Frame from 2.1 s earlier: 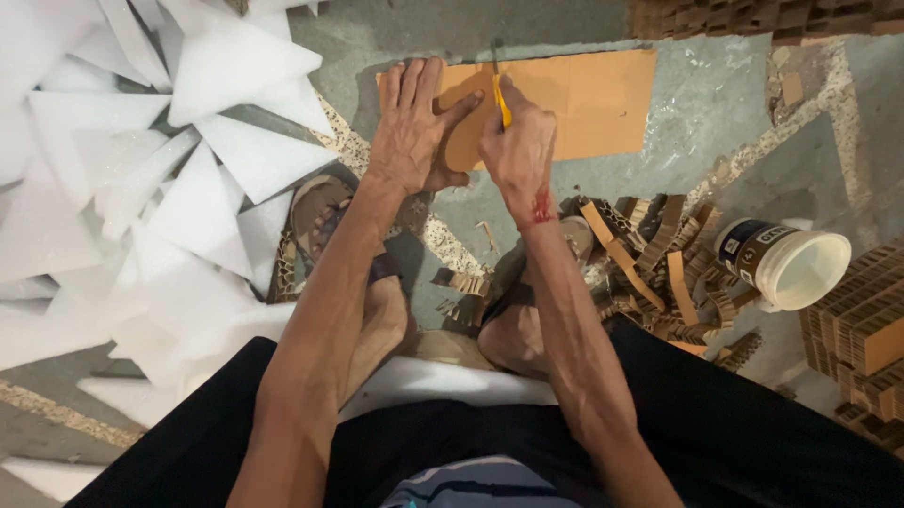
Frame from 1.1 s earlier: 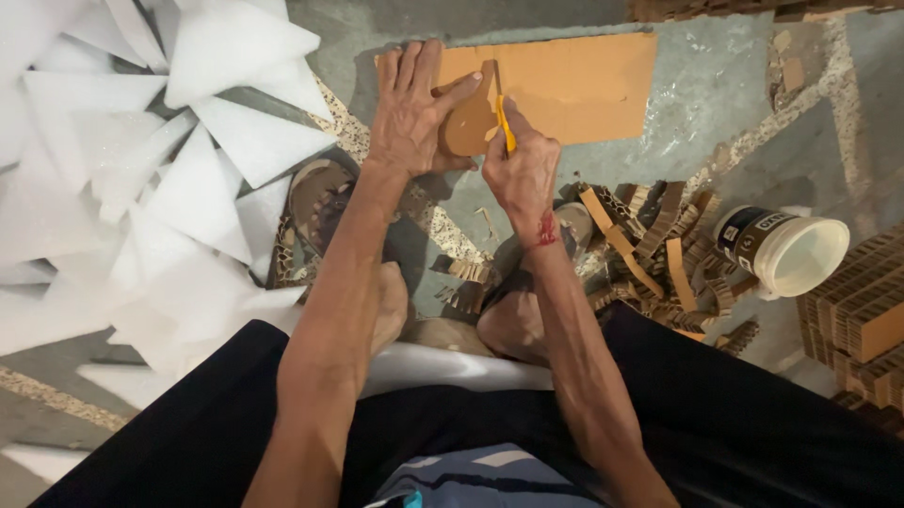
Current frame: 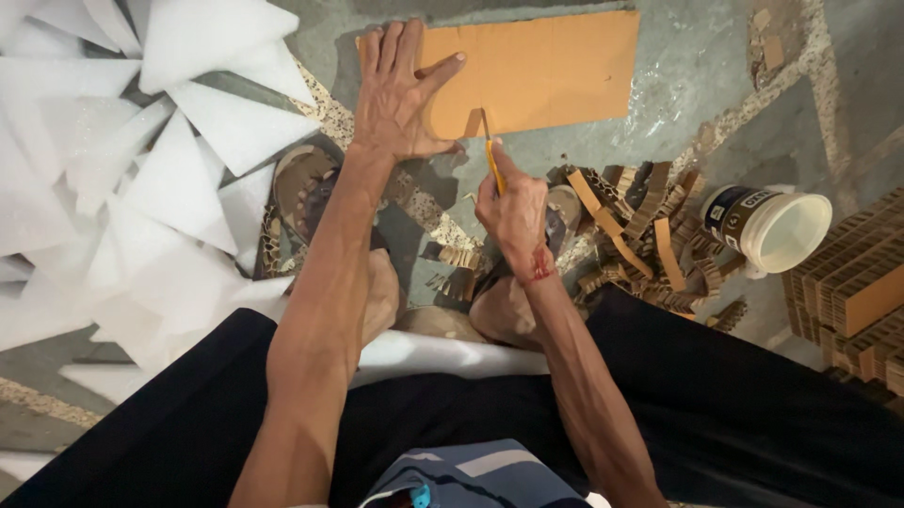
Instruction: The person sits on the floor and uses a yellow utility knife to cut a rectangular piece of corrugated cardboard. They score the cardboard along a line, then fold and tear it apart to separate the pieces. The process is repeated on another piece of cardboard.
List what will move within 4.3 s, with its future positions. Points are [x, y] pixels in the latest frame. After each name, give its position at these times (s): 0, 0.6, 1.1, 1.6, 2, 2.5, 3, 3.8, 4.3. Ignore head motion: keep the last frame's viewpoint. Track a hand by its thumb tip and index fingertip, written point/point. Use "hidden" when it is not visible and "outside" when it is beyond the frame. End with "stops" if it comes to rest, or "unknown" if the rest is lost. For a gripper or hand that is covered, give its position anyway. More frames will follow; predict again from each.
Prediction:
yellow utility knife: [493, 159] [495, 174] [514, 109] [488, 77] [486, 72] [484, 73] [488, 138] [475, 153] [473, 193]
left hand: [448, 148]/[460, 57] [451, 149]/[460, 52] [449, 145]/[454, 52] [451, 141]/[455, 50] [449, 143]/[454, 49] [448, 141]/[457, 49] [449, 139]/[455, 49] [448, 133]/[453, 42] [450, 129]/[449, 24]
right hand: [493, 172]/[495, 140] [499, 184]/[498, 156] [515, 120]/[519, 81] [484, 82]/[492, 43] [483, 81]/[489, 42] [486, 82]/[483, 49] [493, 147]/[490, 116] [475, 169]/[475, 144] [473, 188]/[480, 168]

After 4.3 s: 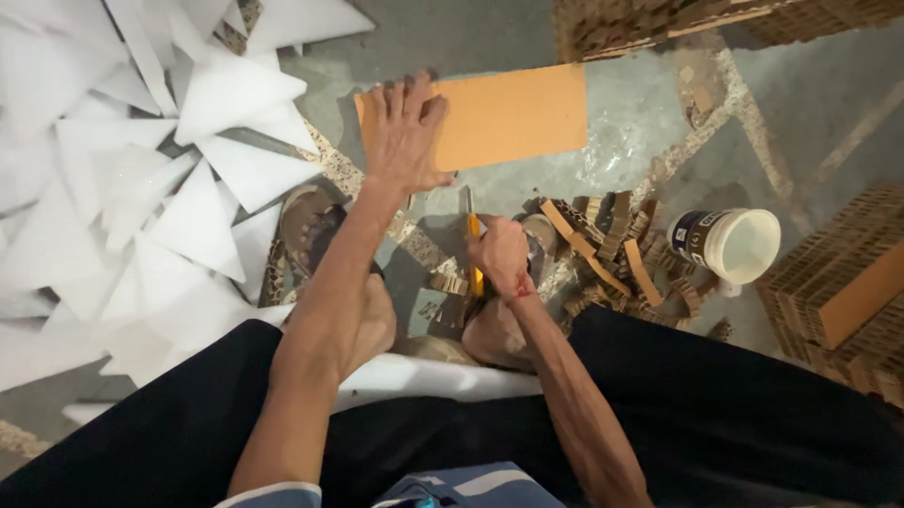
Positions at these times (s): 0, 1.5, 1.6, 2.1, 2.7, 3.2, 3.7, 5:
yellow utility knife: [473, 240] [509, 322] [509, 322] [509, 322] [509, 322] [509, 322] [509, 322] [472, 265]
rectangular honeycomb cardboard panel: [473, 120] [588, 282] [581, 276] [595, 285] [598, 239] [678, 300] [639, 195] [500, 127]
narrow honeycomb cardboard strip: hidden hidden hidden [602, 233] [603, 199] [592, 230] hidden hidden
left hand: [447, 183]/[439, 100] [572, 224]/[530, 216] [572, 241]/[544, 220] [576, 290]/[589, 260] [577, 272]/[569, 243] [610, 295]/[608, 270] [531, 300]/[535, 238] [440, 178]/[446, 95]
right hand: [471, 232]/[477, 215] [579, 264]/[601, 211] [576, 251]/[590, 203] [602, 239]/[602, 218] [582, 222]/[582, 202] [594, 204]/[586, 214] [654, 253]/[647, 189] [461, 260]/[473, 250]

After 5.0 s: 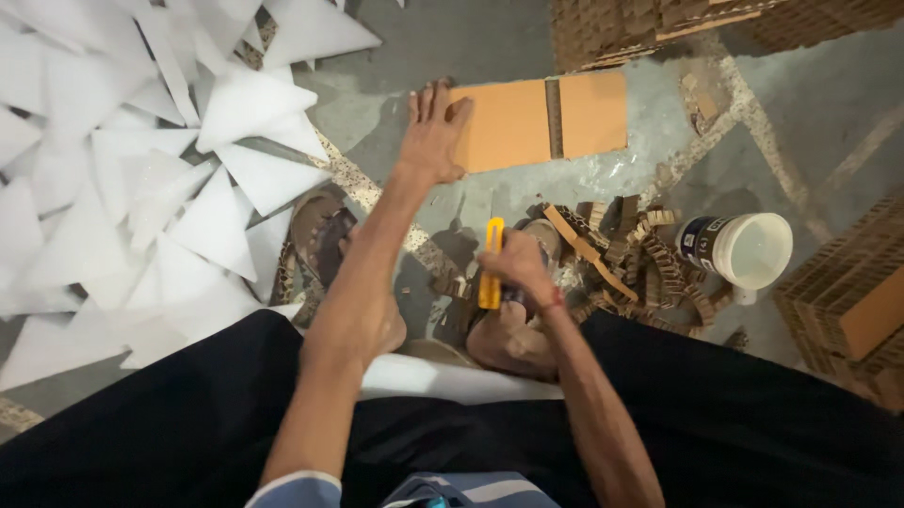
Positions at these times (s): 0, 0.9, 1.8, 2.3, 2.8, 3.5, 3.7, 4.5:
yellow utility knife: [492, 261] [461, 156] [466, 160] [468, 163] [469, 165] [465, 145] [464, 142] [466, 157]
rectangular honeycomb cardboard panel: [520, 121] [475, 139] stops
left hand: [460, 176]/[467, 97] [424, 191]/[437, 116] [410, 197]/[439, 126] [408, 202]/[439, 130] [413, 201]/[441, 129] [450, 205]/[442, 128] [446, 206]/[442, 127] [439, 193]/[442, 122]
right hand: [481, 255]/[493, 246] [458, 168]/[462, 136] [463, 169]/[469, 138] [466, 173]/[471, 140] [466, 175]/[472, 142] [463, 153]/[465, 122] [461, 154]/[464, 121] [466, 167]/[466, 134]

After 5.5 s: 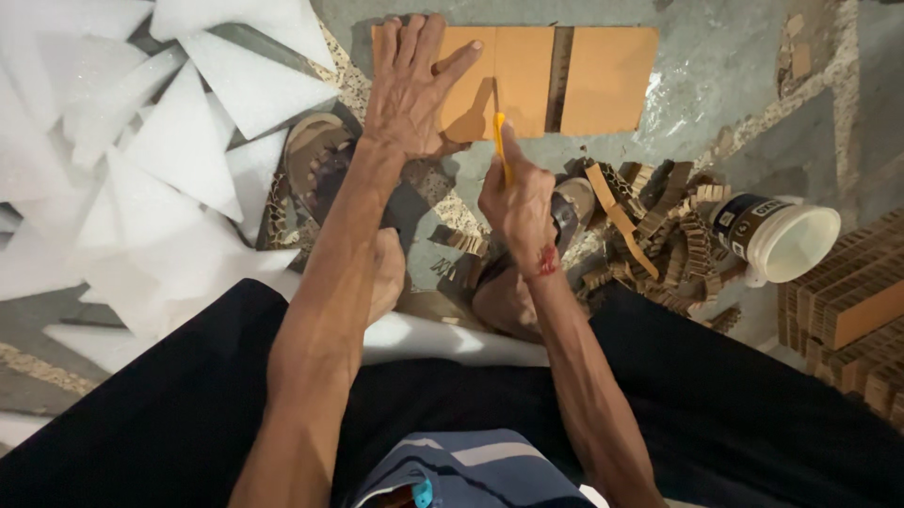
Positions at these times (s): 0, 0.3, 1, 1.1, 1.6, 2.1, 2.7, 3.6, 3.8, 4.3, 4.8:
yellow utility knife: [501, 141] [499, 158] [498, 185] [499, 187] [587, 138] [505, 91] [500, 75] [496, 164] [491, 171] [482, 172] [471, 268]
rectangular honeycomb cardboard panel: [516, 80] [516, 80] [516, 80] [516, 80] [516, 80] [516, 80] [516, 80] [516, 80] [516, 80] [516, 80] [532, 68]
right hand: [500, 155]/[509, 119] [498, 171]/[507, 134] [498, 198]/[505, 161] [498, 202]/[508, 164] [563, 152]/[586, 111] [499, 104]/[514, 62] [496, 92]/[502, 50] [488, 182]/[495, 145] [482, 190]/[489, 152] [474, 198]/[483, 157] [530, 153]/[517, 151]

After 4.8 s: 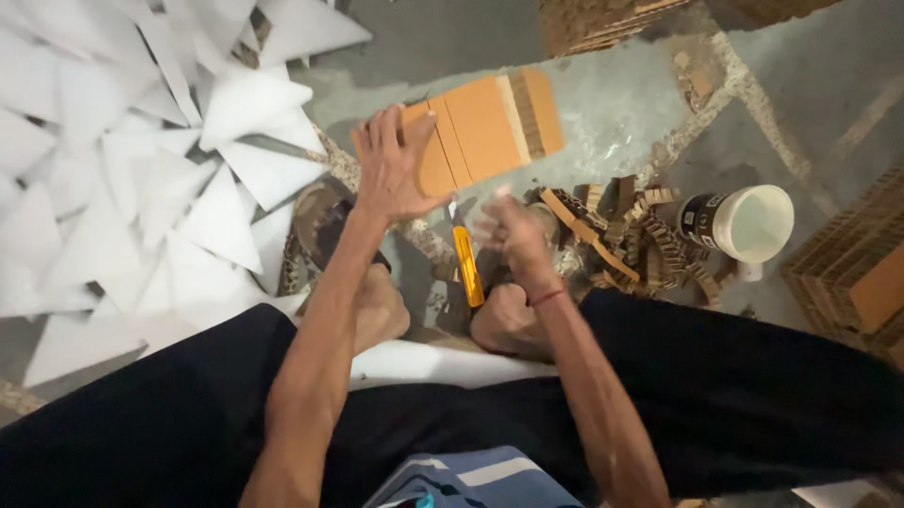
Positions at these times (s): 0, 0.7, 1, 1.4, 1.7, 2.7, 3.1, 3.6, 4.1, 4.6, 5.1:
rectangular honeycomb cardboard panel: [473, 131] [522, 189] [500, 208] [505, 216] [503, 216] [498, 202] [495, 198] [480, 203] [487, 186] [479, 182] [481, 182]
narrow honeycomb cardboard strip: hidden hidden hidden hidden hidden hidden [546, 193] [536, 189] [553, 188] [541, 173] [570, 170]
left hand: [449, 199]/[430, 117] [492, 197]/[474, 140] [497, 190]/[464, 167] [517, 226]/[519, 192] [518, 194]/[491, 174] [529, 244]/[520, 216] [535, 246]/[544, 213] [520, 237]/[518, 204] [526, 235]/[525, 200] [525, 230]/[517, 186] [534, 232]/[526, 209]
right hand: [501, 200]/[494, 204] [526, 203]/[530, 183] [552, 198]/[545, 174] [566, 183]/[539, 172] [574, 186]/[575, 173] [556, 205]/[554, 179] [546, 198]/[544, 181] [539, 176]/[538, 172] [559, 174]/[556, 167] [534, 195]/[534, 174] [555, 187]/[556, 170]

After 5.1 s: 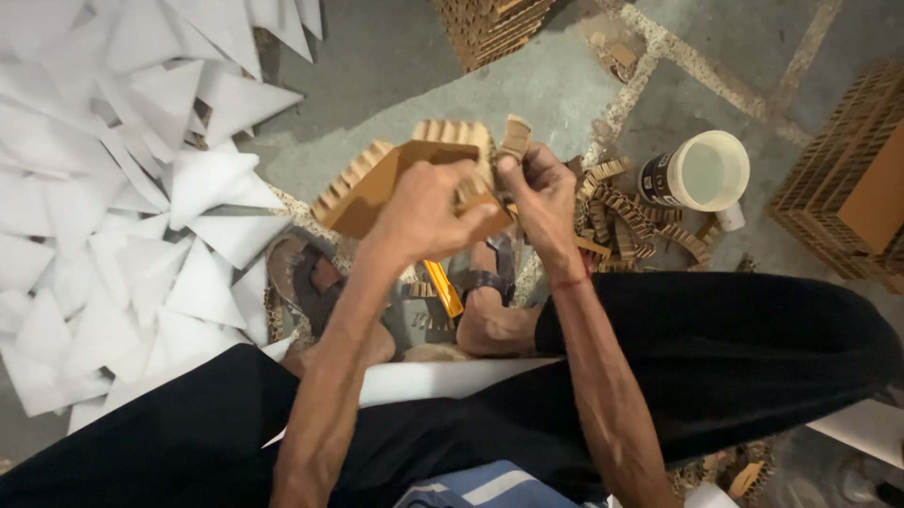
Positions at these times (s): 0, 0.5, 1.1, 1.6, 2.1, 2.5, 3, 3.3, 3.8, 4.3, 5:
rectangular honeycomb cardboard panel: [421, 181] [434, 168] [495, 184] [537, 137] [526, 127] [525, 125] [570, 144] [537, 134] [532, 131] [555, 128] [564, 145]
narrow honeycomb cardboard strip: [513, 147] [539, 133] hidden hidden hidden hidden hidden hidden hidden hidden hidden
left hand: [485, 211]/[478, 193] [495, 215]/[482, 186] [474, 256]/[487, 219] [427, 163]/[413, 128] [438, 153]/[442, 135] [440, 139]/[442, 130] [446, 137]/[450, 127] [420, 131]/[421, 118] [457, 154]/[418, 65] [482, 196]/[425, 45] [476, 235]/[446, 62]
right hand: [504, 166]/[502, 152] [525, 162]/[520, 161] [562, 142]/[493, 149] [624, 134]/[599, 117] [631, 137]/[603, 102] [604, 140]/[567, 103] [543, 203]/[558, 174] [584, 198]/[593, 170] [567, 188]/[583, 164] [575, 179]/[583, 153] [586, 186]/[585, 174]

